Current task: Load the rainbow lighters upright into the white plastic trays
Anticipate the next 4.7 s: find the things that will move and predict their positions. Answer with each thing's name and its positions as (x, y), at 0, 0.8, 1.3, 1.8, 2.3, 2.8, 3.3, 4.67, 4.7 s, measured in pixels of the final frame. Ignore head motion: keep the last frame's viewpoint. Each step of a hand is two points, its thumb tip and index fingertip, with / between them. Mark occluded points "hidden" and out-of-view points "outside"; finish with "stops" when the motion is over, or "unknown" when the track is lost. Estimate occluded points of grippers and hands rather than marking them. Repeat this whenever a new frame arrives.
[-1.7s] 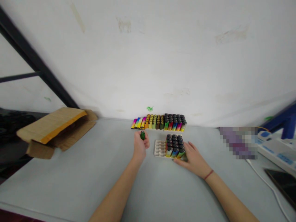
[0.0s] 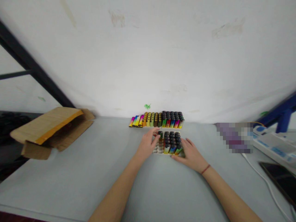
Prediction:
magenta and yellow lighter: (132, 121) (130, 124) (128, 133) (143, 128) (144, 135) (143, 134) (143, 135) (160, 138) (160, 138)
left hand: (159, 136)/(160, 130) (129, 129)/(128, 127) (128, 136)/(128, 134) (147, 128)/(144, 131) (142, 128)/(145, 136) (141, 126)/(144, 135) (141, 127)/(146, 135) (160, 139)/(160, 137) (160, 140)/(160, 137)

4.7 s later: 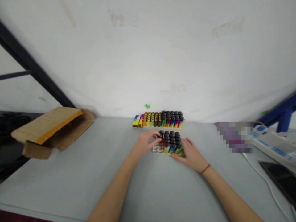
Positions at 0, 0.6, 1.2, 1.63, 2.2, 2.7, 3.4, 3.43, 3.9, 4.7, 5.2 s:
blue and yellow lighter: (136, 120) (136, 120) (130, 123) (129, 128) (134, 125) (145, 134) (147, 135) (146, 135) (147, 135) (159, 139) (161, 140)
left hand: (160, 139)/(161, 136) (131, 130)/(133, 121) (130, 128)/(131, 126) (129, 130)/(128, 130) (132, 119)/(137, 123) (143, 124)/(147, 137) (145, 127)/(147, 139) (145, 127)/(147, 139) (145, 128)/(147, 139) (161, 139)/(162, 137) (161, 142)/(164, 137)

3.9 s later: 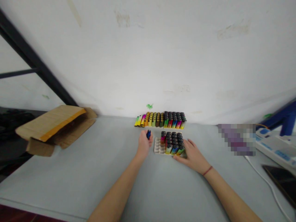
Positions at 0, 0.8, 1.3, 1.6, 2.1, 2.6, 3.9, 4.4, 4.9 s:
blue and yellow lighter: (148, 135) (161, 139) stops
white and yellow lighter: (137, 121) (137, 121) (137, 121) (137, 121) (137, 121) (137, 122) (129, 132) (145, 127) (148, 133)
left hand: (147, 128)/(149, 138) (163, 139)/(164, 137) (162, 142)/(165, 137) (162, 141)/(164, 137) (146, 128)/(149, 126) (138, 126)/(140, 124) (130, 135)/(130, 134) (153, 126)/(150, 128) (147, 125)/(149, 136)

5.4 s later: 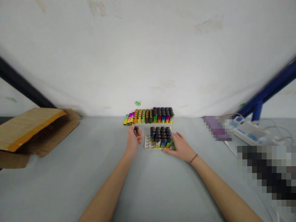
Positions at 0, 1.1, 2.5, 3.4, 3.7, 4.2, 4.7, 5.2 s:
white and yellow lighter: (136, 131) (144, 130) (151, 138) stops
green and yellow lighter: (126, 119) (126, 119) (126, 119) (126, 119) (126, 119) (123, 126) (127, 131) (138, 127)
left hand: (135, 123)/(138, 134) (146, 133)/(146, 130) (152, 140)/(151, 137) (138, 127)/(140, 126) (126, 125)/(125, 121) (123, 128)/(120, 125) (129, 124)/(128, 124) (143, 124)/(141, 124)

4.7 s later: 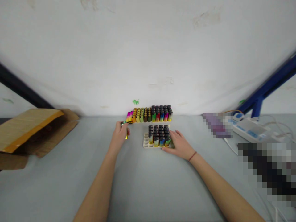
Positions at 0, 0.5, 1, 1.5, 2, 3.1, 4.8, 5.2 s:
green and yellow lighter: (124, 130) (135, 126) (135, 130) (130, 130) (129, 131) (148, 133) (159, 137) (159, 137)
white plastic tray partly filled with lighters: (157, 140) (157, 140) (157, 140) (157, 140) (157, 140) (159, 135) hidden (164, 135)
left hand: (127, 123)/(126, 123) (141, 123)/(140, 123) (135, 121)/(138, 132) (128, 124)/(131, 132) (126, 123)/(130, 133) (148, 131)/(149, 129) (132, 124)/(130, 116) (130, 121)/(130, 119)
right hand: (162, 149)/(164, 131) (162, 149)/(164, 131) (162, 149)/(164, 132) (162, 149)/(164, 131) (162, 149)/(164, 132) (165, 142)/(166, 124) unknown

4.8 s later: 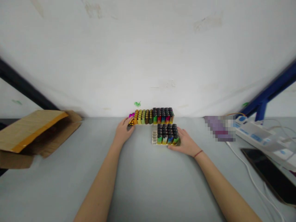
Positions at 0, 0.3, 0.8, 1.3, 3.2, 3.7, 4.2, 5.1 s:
magenta and yellow lighter: (130, 117) (129, 120) (121, 121) (141, 126) (138, 129) (146, 128) (152, 128) (154, 129)
pink and yellow lighter: (133, 117) (132, 118) (122, 121) stops
left hand: (133, 126)/(132, 118) (131, 123)/(131, 121) (122, 122)/(121, 120) (143, 121)/(141, 124) (135, 120)/(140, 128) (150, 126)/(149, 124) (151, 128)/(153, 125) (154, 129)/(156, 125)

